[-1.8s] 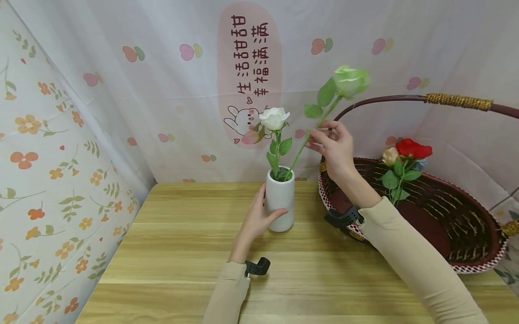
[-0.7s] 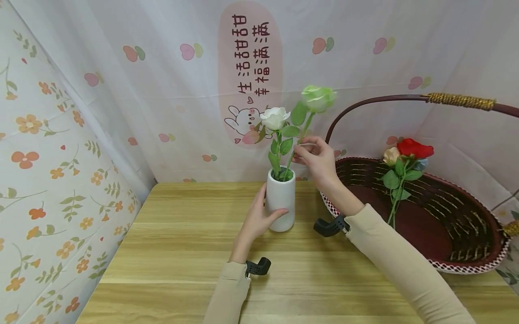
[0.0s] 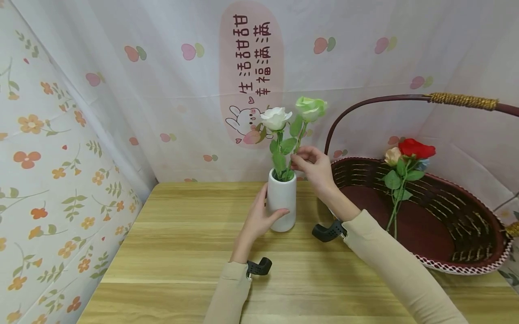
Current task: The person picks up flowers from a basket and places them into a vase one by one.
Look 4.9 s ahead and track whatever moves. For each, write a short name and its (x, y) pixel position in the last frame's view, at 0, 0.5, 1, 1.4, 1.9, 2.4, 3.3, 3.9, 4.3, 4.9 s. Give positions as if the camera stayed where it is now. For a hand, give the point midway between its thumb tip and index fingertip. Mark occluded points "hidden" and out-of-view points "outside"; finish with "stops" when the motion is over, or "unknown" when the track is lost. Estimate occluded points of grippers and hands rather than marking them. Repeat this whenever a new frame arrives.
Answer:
right hand: (297, 154) (298, 158) (298, 162) (299, 162) (307, 163) (320, 164) (353, 156) (374, 156) (389, 156) (405, 162)

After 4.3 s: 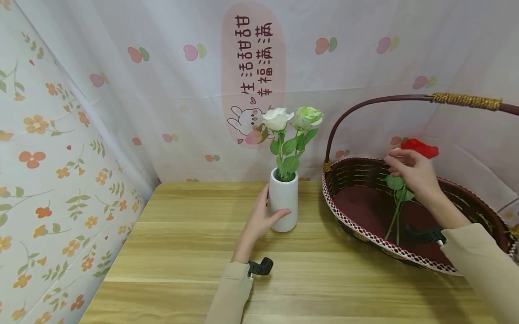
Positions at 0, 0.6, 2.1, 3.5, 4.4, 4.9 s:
red rose: (419, 148) (419, 148) (408, 174) (420, 161) (410, 149) (406, 147)
right hand: (392, 156) (407, 162) (409, 182) (421, 166) (404, 156) (398, 155)

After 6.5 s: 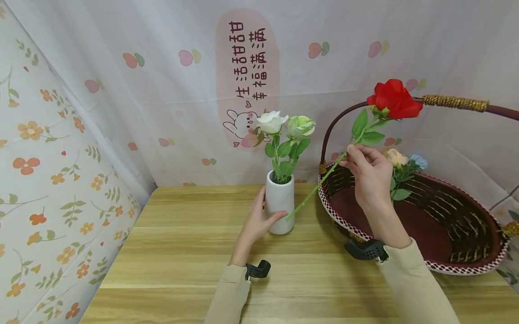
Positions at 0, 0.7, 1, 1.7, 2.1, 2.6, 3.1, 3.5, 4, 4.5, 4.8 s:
red rose: (361, 138) (376, 118) (369, 120) (348, 130) (334, 133) (324, 135) (312, 139) (307, 140) (302, 141) stops
right hand: (354, 147) (366, 128) (360, 129) (341, 137) (329, 141) (316, 147) (307, 152) (303, 156) (300, 159) stops

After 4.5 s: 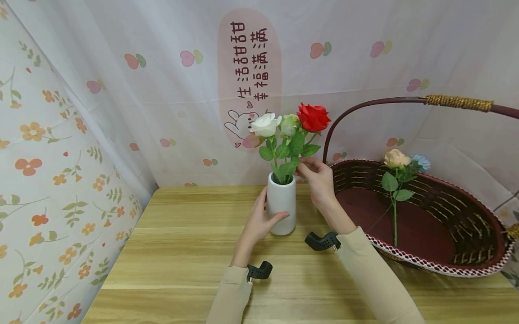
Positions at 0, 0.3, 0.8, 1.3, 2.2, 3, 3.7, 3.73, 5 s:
red rose: (302, 143) (302, 145) (302, 149) (299, 153) stops
right hand: (301, 162) (302, 163) (305, 169) (318, 170) (349, 167) (384, 156) (410, 158) (410, 158) (414, 180)

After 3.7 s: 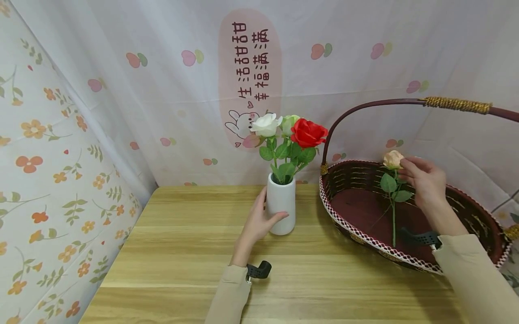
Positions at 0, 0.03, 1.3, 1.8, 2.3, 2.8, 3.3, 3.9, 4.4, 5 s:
light blue carnation: (414, 172) (414, 172) (414, 172) (414, 172) (411, 174) (416, 177) (426, 170) (423, 162) (428, 154) (413, 150)
right hand: (409, 159) (410, 159) (412, 181) (406, 185) (408, 187) (416, 184) (425, 173) (426, 164) (424, 156) (406, 155)

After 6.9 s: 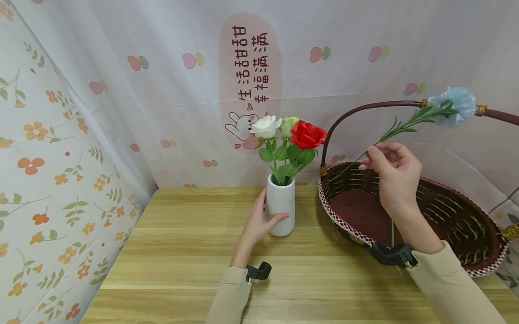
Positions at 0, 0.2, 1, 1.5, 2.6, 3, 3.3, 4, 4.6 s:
light blue carnation: (390, 134) (394, 125) (364, 111) (350, 118) (332, 126) (327, 132) (324, 137) (324, 145) (326, 149)
right hand: (375, 149) (378, 139) (349, 130) (332, 137) (311, 150) (306, 156) (303, 160) (302, 166) (306, 166)

